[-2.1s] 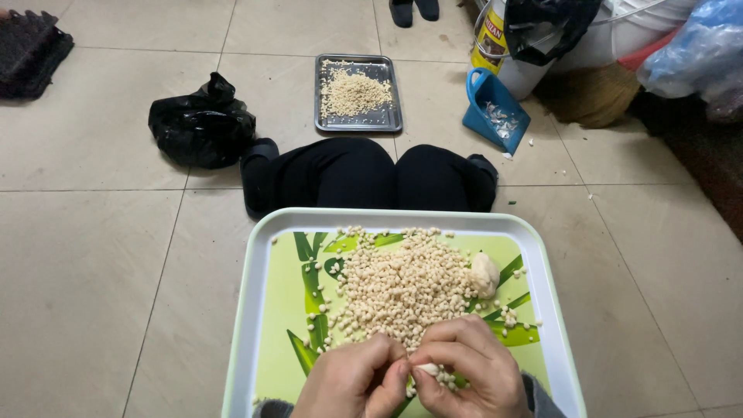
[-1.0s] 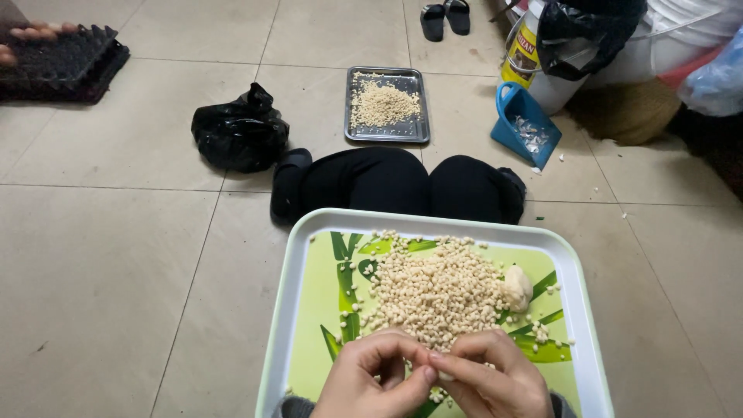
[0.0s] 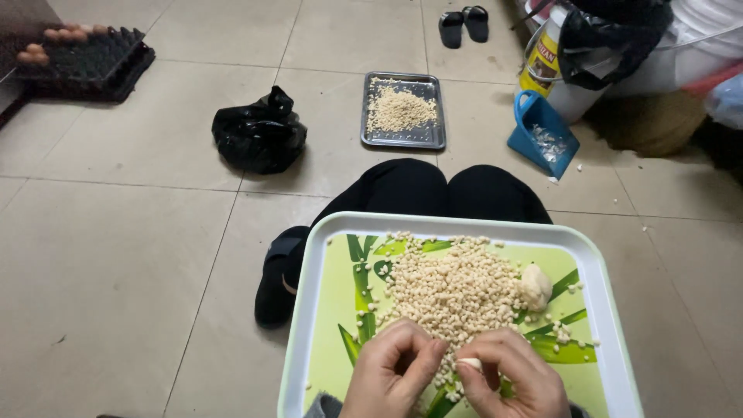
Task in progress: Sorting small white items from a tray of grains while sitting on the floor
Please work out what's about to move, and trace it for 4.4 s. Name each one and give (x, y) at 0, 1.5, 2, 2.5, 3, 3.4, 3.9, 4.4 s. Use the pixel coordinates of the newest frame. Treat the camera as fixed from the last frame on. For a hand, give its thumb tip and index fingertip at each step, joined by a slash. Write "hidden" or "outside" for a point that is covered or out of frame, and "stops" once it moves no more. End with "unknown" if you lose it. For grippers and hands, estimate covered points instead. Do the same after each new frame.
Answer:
small piece of white dough: (469, 363) (447, 391) (441, 378) (437, 393) (444, 375) (435, 366) (430, 371) (466, 384)
left hand: (439, 351)/(431, 369) (412, 382)/(406, 390) (432, 380)/(431, 369) (421, 392)/(416, 392) (413, 373)/(408, 388) (424, 372)/(421, 359) (425, 386)/(422, 380) (409, 386)/(408, 390)
right hand: (460, 374)/(461, 365) (436, 390)/(441, 393) (432, 384)/(434, 372) (429, 394)/(428, 386) (437, 383)/(437, 375) (435, 383)/(433, 367) (433, 380)/(428, 365) (458, 392)/(457, 390)

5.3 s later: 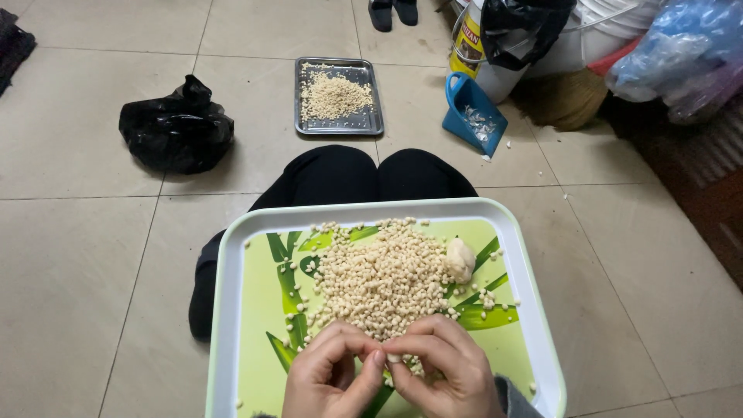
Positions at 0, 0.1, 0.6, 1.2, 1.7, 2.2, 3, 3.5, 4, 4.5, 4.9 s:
small piece of white dough: (392, 358) (395, 363) (404, 340) (394, 352) (430, 340) (404, 347) (409, 349) (397, 348) (416, 358) (378, 337) (384, 350)
left hand: (380, 362)/(381, 362) (380, 368)/(379, 368) (369, 344)/(362, 354) (386, 361)/(385, 361) (361, 340)/(357, 374) (378, 349)/(382, 369) (348, 335)/(362, 362) (391, 362)/(389, 353) (380, 358)/(384, 371) (379, 351)/(371, 322) (390, 363)/(394, 355)
right hand: (390, 369)/(386, 350) (392, 373)/(390, 358) (399, 351)/(395, 333) (402, 365)/(390, 343) (424, 350)/(417, 345) (406, 362)/(398, 337) (404, 363)/(406, 354) (403, 365)/(399, 351) (408, 368)/(409, 361) (409, 359)/(404, 336) (400, 366)/(398, 327)

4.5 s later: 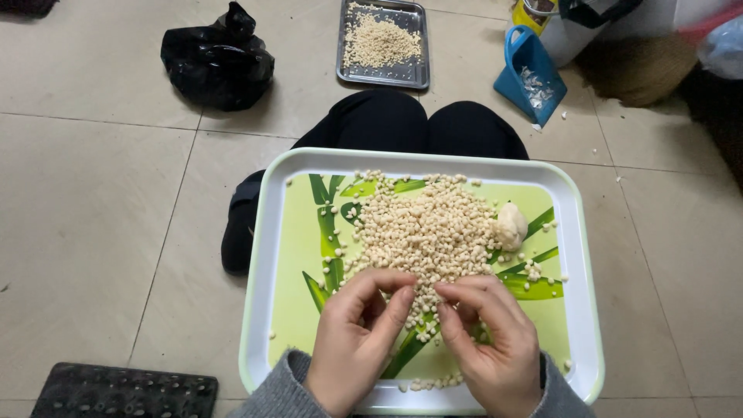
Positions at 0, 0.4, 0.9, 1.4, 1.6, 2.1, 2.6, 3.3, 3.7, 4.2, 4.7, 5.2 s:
small piece of white dough: (413, 288) (417, 301) (417, 302) (415, 301) (411, 292) (420, 299) (417, 315) (422, 307) (422, 309) (420, 307) (425, 300) (417, 311)
left hand: (413, 301)/(407, 272) (424, 314)/(428, 307) (422, 315)/(427, 313) (416, 309)/(417, 320) (420, 305)/(418, 303) (419, 310)/(424, 312) (422, 329)/(422, 334) (419, 318)/(420, 315) (420, 321)/(420, 325) (415, 317)/(413, 328) (426, 318)/(424, 318) (419, 323)/(418, 325)
right hand: (441, 314)/(439, 291) (431, 319)/(434, 281) (436, 320)/(433, 305) (455, 314)/(453, 318) (455, 308)/(452, 299) (434, 317)/(431, 290) (458, 316)/(459, 328) (434, 315)/(433, 296) (431, 324)/(425, 310) (430, 319)/(433, 313) (429, 328)/(423, 302) (464, 313)/(456, 316)

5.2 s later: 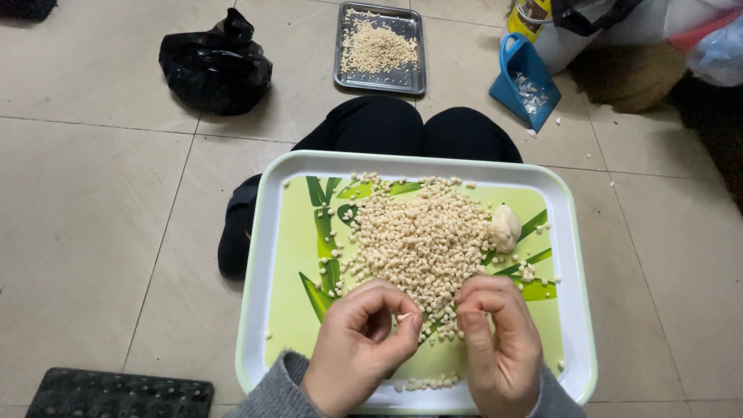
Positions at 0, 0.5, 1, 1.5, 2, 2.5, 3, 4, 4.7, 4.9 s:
small piece of white dough: (416, 315) (413, 300) (423, 308) (413, 308) (422, 308) (418, 305) (419, 318) (424, 312) (407, 301) (422, 305)
left hand: (417, 326)/(416, 329) (411, 317)/(417, 294) (422, 324)/(426, 324) (416, 312)/(408, 328) (417, 314)/(420, 323) (417, 312)/(417, 315) (421, 330)/(417, 326) (421, 323)/(417, 325) (405, 303)/(403, 327) (419, 316)/(414, 314)
right hand: (461, 317)/(454, 319) (436, 310)/(450, 264) (432, 323)/(429, 310) (440, 315)/(446, 294) (429, 325)/(426, 306) (422, 327)/(438, 284) (446, 318)/(444, 317) (433, 325)/(430, 314) (434, 319)/(436, 294) (423, 327)/(424, 299)

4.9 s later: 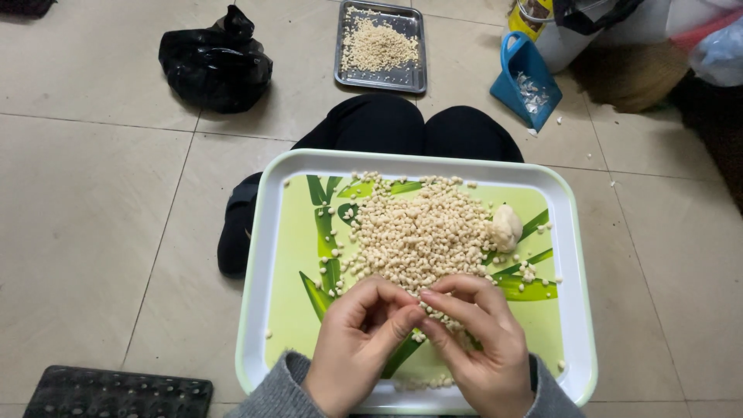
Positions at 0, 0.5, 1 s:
left hand: (419, 315)/(413, 313) (426, 321)/(421, 321) (412, 312)/(418, 286)
right hand: (422, 327)/(423, 299) (466, 316)/(456, 329) (428, 317)/(421, 294)

